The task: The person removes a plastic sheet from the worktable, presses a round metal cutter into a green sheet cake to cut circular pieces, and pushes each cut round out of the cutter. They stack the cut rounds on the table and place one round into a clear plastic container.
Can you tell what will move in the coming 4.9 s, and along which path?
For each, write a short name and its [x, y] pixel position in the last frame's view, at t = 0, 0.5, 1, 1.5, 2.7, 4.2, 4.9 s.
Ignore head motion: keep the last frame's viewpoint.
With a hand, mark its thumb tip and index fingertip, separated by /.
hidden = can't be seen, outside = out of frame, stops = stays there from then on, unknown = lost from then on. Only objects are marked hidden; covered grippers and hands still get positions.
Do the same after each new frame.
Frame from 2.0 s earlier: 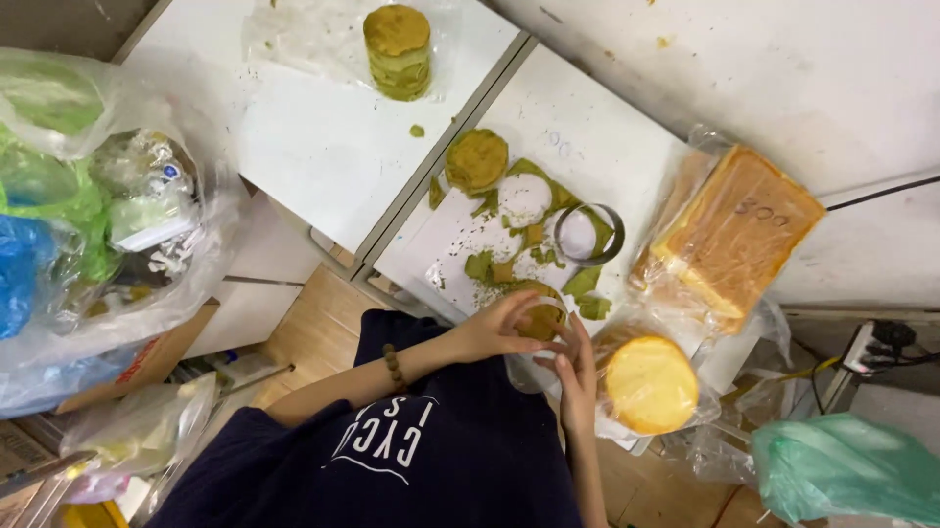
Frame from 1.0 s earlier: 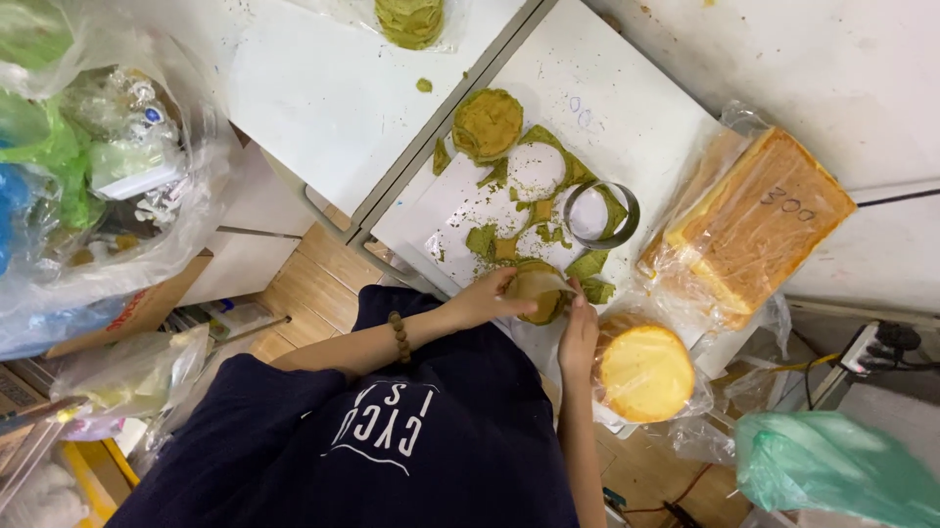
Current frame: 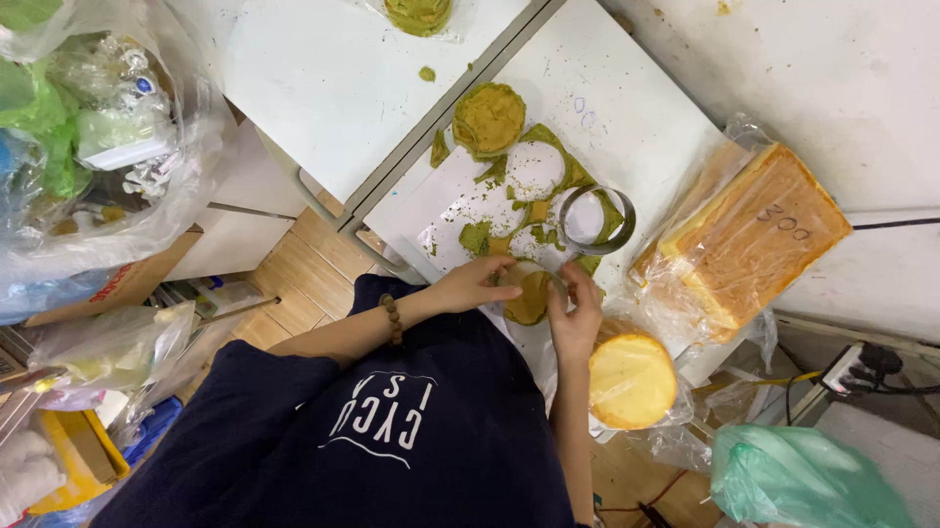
left hand: [516, 294]/[512, 260] [517, 292]/[514, 265] [509, 280]/[501, 262] [509, 276]/[505, 259] [523, 293]/[517, 264] [576, 296]/[565, 270] [553, 303]/[573, 259]
right hand: [559, 284]/[570, 264] [565, 277]/[568, 277] [557, 269]/[559, 269] [548, 267]/[551, 263] [561, 306]/[575, 298] [562, 308]/[571, 295] [584, 277]/[583, 263]

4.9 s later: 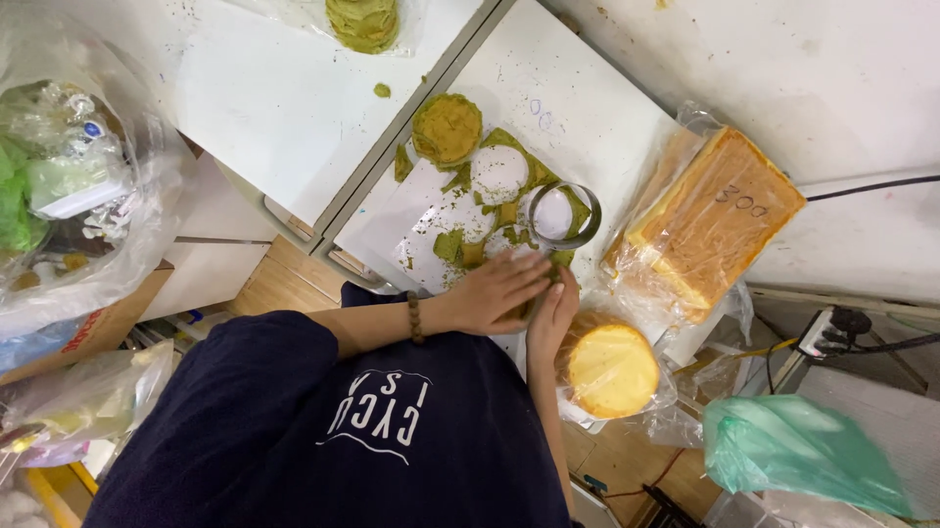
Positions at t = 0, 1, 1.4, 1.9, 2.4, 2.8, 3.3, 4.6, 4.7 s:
green cake round with brown top: hidden [515, 290] [520, 297] [520, 297] [516, 302] [508, 300] [495, 300] stops
rough green cake round: [446, 128] [446, 128] [446, 128] [446, 128] [446, 128] [446, 128] [457, 119] [560, 304] [564, 307]
left hand: [530, 314]/[545, 269] [481, 288]/[485, 282] [548, 263]/[549, 253] [538, 276]/[543, 262] [483, 280]/[491, 277] [489, 301]/[485, 274] [477, 162]/[463, 74] [407, 152]/[389, 137] [397, 147]/[388, 134]
right hand: [559, 285]/[558, 269] [564, 293]/[550, 281] [571, 320]/[551, 325] [564, 337]/[542, 324] [562, 305]/[554, 300] [547, 292]/[557, 278] [556, 319]/[560, 302] [580, 324]/[578, 298] [582, 326]/[583, 302]

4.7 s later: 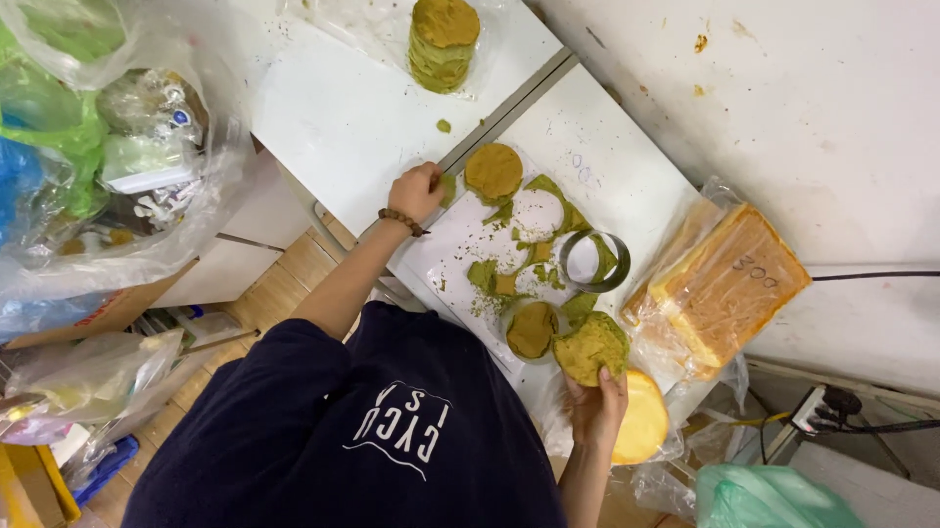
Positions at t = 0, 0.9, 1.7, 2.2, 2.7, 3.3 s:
clear plastic cake collar: [530, 327] [530, 327] [530, 327] [533, 334] [535, 338] [549, 355]
rough green cake round: [590, 349] [590, 346] [560, 346] [540, 337] [538, 336] [546, 348]
green cake scrap: [446, 188] [565, 299] hidden hidden hidden hidden
left hand: [445, 186]/[437, 174] [560, 308]/[567, 288] [523, 328]/[526, 319] [514, 333]/[512, 309] [520, 366]/[528, 305] [534, 376]/[573, 351]
right hand: [605, 369]/[605, 348] [604, 370]/[613, 345] [577, 360]/[597, 338] [557, 351]/[569, 335] [557, 349]/[573, 333] [523, 375]/[578, 335]

